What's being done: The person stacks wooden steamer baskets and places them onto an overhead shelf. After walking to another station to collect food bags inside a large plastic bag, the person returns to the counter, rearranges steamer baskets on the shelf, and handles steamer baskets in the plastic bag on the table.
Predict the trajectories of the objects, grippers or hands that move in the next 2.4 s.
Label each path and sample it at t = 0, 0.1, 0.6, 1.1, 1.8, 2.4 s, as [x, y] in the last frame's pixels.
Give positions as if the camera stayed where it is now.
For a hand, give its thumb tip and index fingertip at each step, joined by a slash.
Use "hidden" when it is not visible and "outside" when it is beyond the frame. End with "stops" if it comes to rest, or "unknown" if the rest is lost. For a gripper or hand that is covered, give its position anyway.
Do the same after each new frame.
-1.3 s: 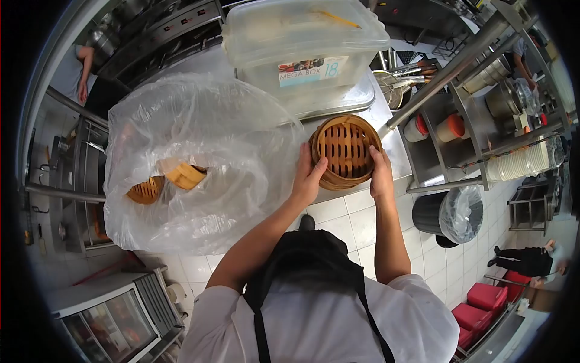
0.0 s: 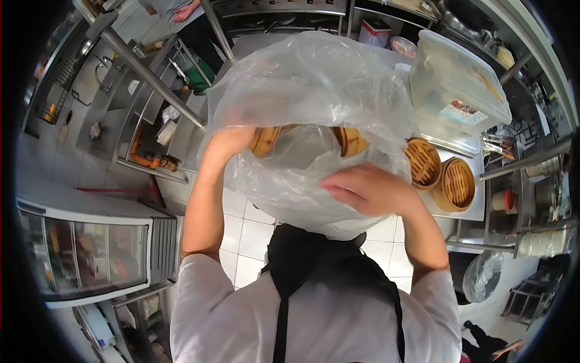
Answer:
round bamboo steamer basket: [264, 141] [259, 140] [219, 151] [227, 140] [253, 152] [209, 116]
round bamboo steamer basket: hidden hidden hidden [308, 152] [428, 155] [423, 157]
left hand: [255, 113]/[259, 103] [249, 114]/[253, 106] [202, 154]/[206, 141] [200, 141]/[204, 130] [193, 154]/[213, 139] [147, 148]/[160, 124]
right hand: [339, 189]/[327, 179] [314, 133]/[305, 119] [282, 116]/[278, 101] [324, 155]/[326, 142] [411, 173]/[417, 168] [298, 133]/[299, 130]

